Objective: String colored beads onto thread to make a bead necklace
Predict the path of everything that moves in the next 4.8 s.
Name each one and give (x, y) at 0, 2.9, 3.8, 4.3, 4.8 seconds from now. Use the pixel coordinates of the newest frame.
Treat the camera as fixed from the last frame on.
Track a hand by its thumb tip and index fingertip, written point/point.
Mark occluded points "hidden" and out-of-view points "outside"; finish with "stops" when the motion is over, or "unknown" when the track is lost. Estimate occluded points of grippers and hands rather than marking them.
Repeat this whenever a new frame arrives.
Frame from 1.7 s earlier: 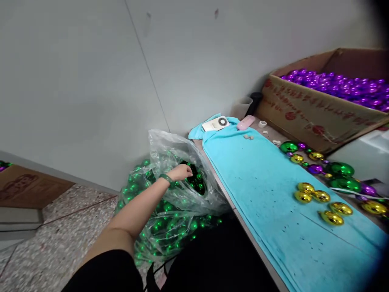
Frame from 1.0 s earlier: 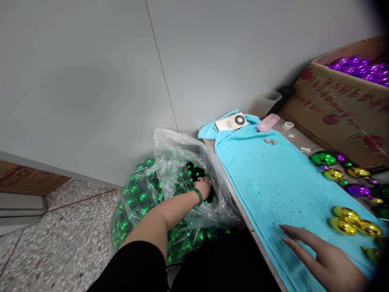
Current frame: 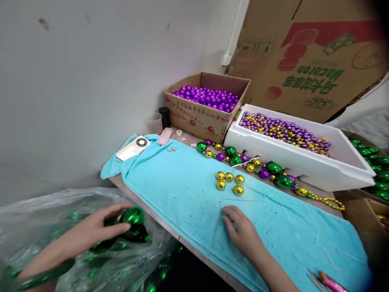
large green bead: (132, 217) (191, 171) stops
left hand: (140, 215)/(146, 201) (128, 219)/(127, 209) (182, 158)/(180, 154) unknown

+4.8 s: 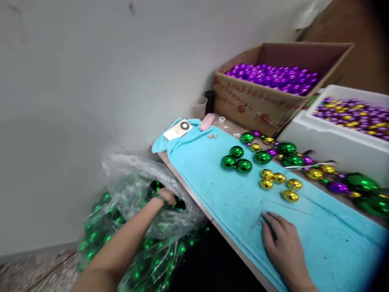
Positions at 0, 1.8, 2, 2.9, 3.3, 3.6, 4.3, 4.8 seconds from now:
large green bead: hidden hidden hidden hidden (263, 174) (263, 174) (263, 174) (265, 166)
handful of large purple beads: hidden hidden hidden (340, 64) (352, 82) (334, 130) (278, 184) (275, 188)

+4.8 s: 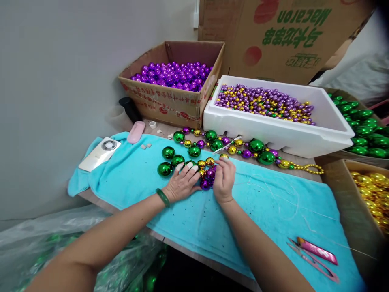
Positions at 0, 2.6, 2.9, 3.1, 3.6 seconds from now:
right hand: (220, 168)/(215, 162) (239, 107)/(239, 109) (239, 114)/(239, 114) (245, 107)/(244, 106) (230, 178)/(227, 176)

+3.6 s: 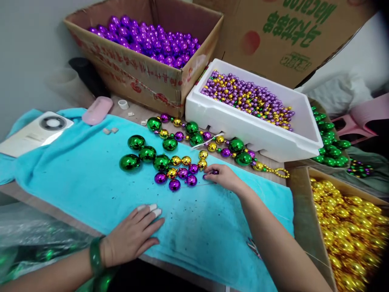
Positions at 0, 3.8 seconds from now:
handful of small purple beads: (213, 173) (204, 174)
right hand: (205, 177)/(203, 174) (240, 136)/(234, 133)

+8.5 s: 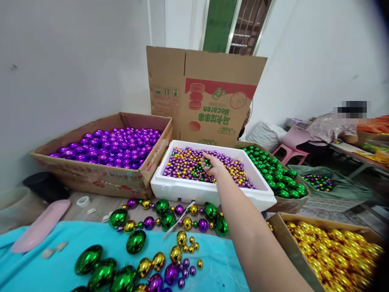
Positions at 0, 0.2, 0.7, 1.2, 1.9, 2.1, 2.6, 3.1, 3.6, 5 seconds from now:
handful of small green beads: (207, 163) (205, 172) (194, 220) outside outside stops
needle with white thread: hidden hidden hidden hidden (203, 283) (211, 272) (211, 266) (241, 287) outside outside
right hand: (199, 158)/(198, 158) (199, 167)/(199, 167) (199, 208)/(197, 202) outside (220, 276)/(206, 273) (219, 272)/(211, 266) (217, 274)/(214, 275) outside outside outside

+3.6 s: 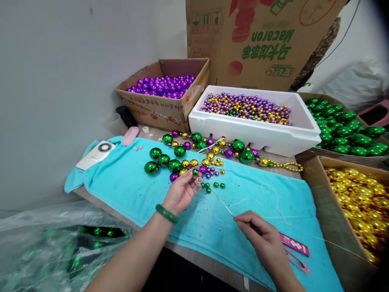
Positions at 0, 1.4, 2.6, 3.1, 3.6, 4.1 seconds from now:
needle with white thread: (224, 204) (225, 193) (224, 202) (222, 206) stops
small green bead: (195, 173) (234, 208) (233, 213) (232, 216) stops
large purple bead: hidden (185, 182) (187, 175) (186, 176) (203, 190) (208, 195)
left hand: (193, 173)/(198, 168) (184, 179)/(185, 176) (183, 171)/(188, 172) (184, 170)/(190, 172) (201, 191)/(207, 181) (215, 209)/(215, 183)
right hand: (238, 222)/(235, 224) (236, 213)/(236, 214) (239, 219)/(237, 223) (239, 222)/(236, 226) (233, 219)/(231, 222) (233, 217)/(231, 220)

